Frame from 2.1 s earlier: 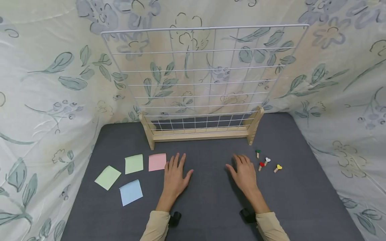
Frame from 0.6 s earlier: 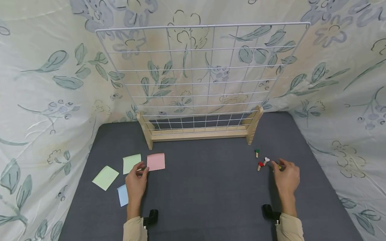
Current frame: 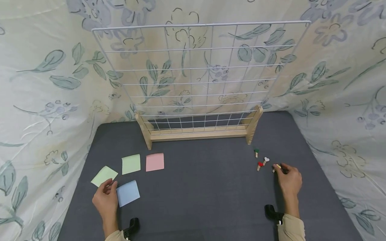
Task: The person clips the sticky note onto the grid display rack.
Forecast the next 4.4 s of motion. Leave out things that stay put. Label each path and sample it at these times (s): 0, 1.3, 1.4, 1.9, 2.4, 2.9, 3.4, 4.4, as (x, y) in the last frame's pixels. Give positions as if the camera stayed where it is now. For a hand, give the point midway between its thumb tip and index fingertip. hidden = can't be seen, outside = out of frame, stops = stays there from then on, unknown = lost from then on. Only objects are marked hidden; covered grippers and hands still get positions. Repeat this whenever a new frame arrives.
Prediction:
blue sticky note: (128, 193) (135, 188) (138, 187) (145, 180) (153, 171) (158, 161) (160, 152) (145, 131)
yellow heart clothespin: (277, 167) (279, 168) (279, 167) (268, 160) (249, 150) (238, 145) (230, 136) (221, 108)
left hand: (113, 182) (125, 184) (126, 182) (135, 174) (143, 165) (149, 155) (150, 145) (137, 119)
right hand: (282, 166) (284, 167) (284, 165) (272, 158) (250, 150) (239, 144) (231, 136) (221, 106)

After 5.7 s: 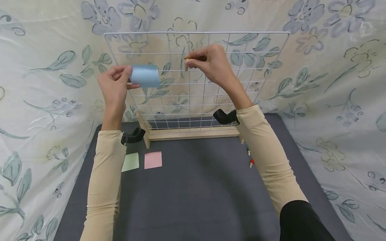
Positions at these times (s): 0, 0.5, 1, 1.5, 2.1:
blue sticky note: (145, 76) (142, 61) (141, 54) (141, 52) (140, 49)
yellow heart clothespin: (187, 63) (163, 27) (143, 23) (139, 28) (137, 28)
left hand: (132, 66) (129, 51) (126, 42) (126, 39) (126, 35)
right hand: (187, 59) (160, 22) (140, 17) (135, 22) (132, 24)

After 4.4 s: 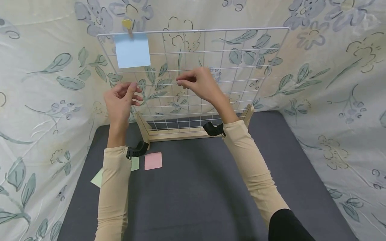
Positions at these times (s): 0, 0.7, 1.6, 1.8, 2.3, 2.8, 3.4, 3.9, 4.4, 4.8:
left hand: (137, 82) (144, 94) (150, 115) (151, 119) (156, 128) (155, 137) (152, 146) (147, 154) (147, 157) (147, 157)
right hand: (178, 81) (187, 96) (197, 113) (199, 116) (201, 125) (203, 134) (208, 141) (216, 145) (239, 147) (265, 151)

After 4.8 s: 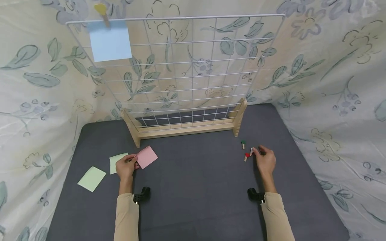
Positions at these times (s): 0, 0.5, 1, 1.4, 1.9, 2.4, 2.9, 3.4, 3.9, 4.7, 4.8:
pink sticky note: (147, 157) (147, 158) (147, 159) (148, 160) (152, 157) (157, 156) (163, 151) (167, 147) (169, 137) (165, 123) (165, 122)
white heart clothespin: (252, 151) (252, 151) (251, 152) (252, 153) (244, 144) (226, 138) (215, 133) (210, 128) (203, 119) (197, 108) (196, 107)
left hand: (137, 157) (138, 156) (137, 156) (138, 154) (144, 151) (150, 149) (155, 145) (160, 139) (162, 129) (157, 114) (157, 113)
right hand: (258, 147) (254, 150) (253, 150) (253, 149) (245, 141) (226, 136) (216, 131) (211, 126) (204, 118) (197, 106) (198, 105)

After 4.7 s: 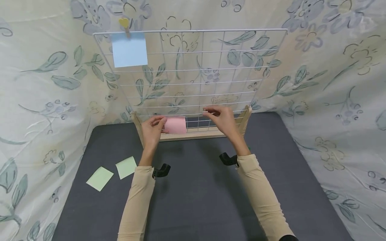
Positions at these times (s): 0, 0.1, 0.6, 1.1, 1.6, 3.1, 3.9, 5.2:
pink sticky note: (175, 125) (175, 124) (176, 119) (177, 111) (178, 102) (178, 66) (172, 52) (172, 48)
white heart clothespin: (204, 112) (204, 111) (203, 106) (204, 100) (208, 92) (208, 55) (185, 26) (172, 27)
left hand: (166, 117) (167, 116) (167, 110) (168, 101) (169, 92) (165, 51) (160, 36) (158, 31)
right hand: (204, 111) (205, 110) (204, 104) (205, 97) (208, 89) (208, 50) (186, 20) (177, 18)

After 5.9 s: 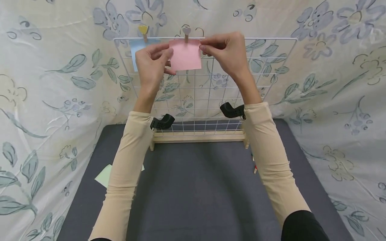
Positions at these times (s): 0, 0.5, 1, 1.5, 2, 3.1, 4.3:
left hand: (173, 46) (176, 60) (175, 75) (172, 90) (164, 103) (149, 134) (126, 162)
right hand: (202, 43) (204, 60) (209, 75) (214, 91) (221, 103) (242, 133) (259, 161)

